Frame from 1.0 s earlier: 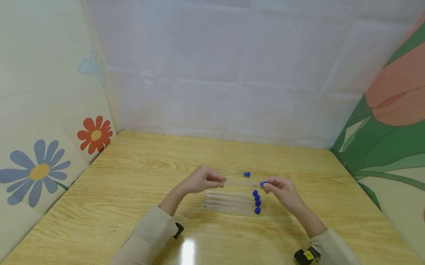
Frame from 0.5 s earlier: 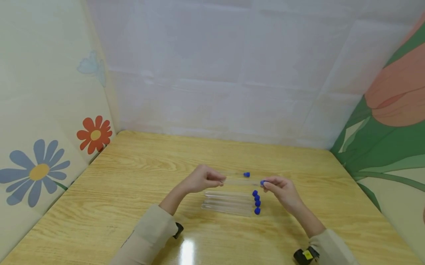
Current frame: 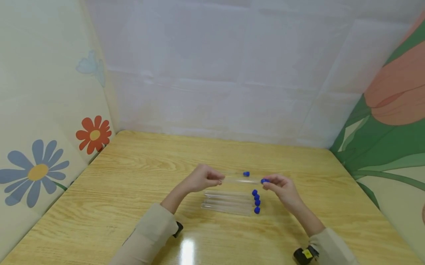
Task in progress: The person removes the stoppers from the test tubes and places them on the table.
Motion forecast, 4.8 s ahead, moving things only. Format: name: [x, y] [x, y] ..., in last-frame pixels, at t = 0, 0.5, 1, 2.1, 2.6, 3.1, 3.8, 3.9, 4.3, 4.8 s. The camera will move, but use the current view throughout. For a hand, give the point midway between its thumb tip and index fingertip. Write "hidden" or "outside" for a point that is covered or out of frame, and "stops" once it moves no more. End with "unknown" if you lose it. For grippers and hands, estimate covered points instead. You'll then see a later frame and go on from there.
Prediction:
clear test tube: [239, 180] [235, 181] [231, 183] [229, 187] stops
left hand: [226, 182] [223, 182] [221, 183] [221, 187] [220, 190] [214, 186] [213, 187] [213, 187] [214, 189] [217, 183]

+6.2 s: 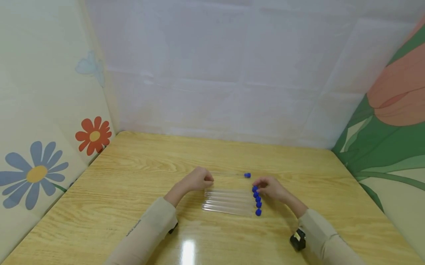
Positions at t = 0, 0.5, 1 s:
left hand: [215, 187] [217, 183] [223, 171]
right hand: [260, 191] [262, 181] [265, 172]

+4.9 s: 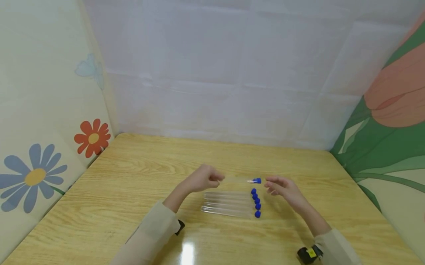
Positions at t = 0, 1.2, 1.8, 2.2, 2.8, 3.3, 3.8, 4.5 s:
blue stopper: [257, 180] [262, 187] [263, 184] [263, 182] [263, 184] [264, 184] [266, 182] [268, 182]
right hand: [272, 183] [265, 189] [266, 188] [266, 186] [267, 188] [268, 187] [270, 184] [270, 184]

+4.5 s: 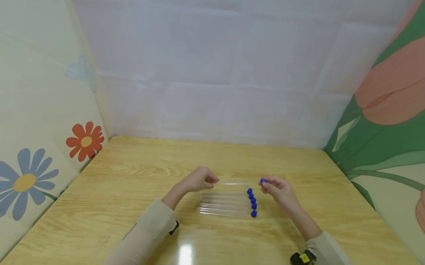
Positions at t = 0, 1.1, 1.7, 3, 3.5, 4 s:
clear test tube: [231, 183] [225, 188] stops
blue stopper: [263, 181] [263, 182] [262, 183] [259, 183] [259, 181] [255, 178]
left hand: [219, 185] [216, 187] [211, 191] [214, 188] [215, 184] [213, 183]

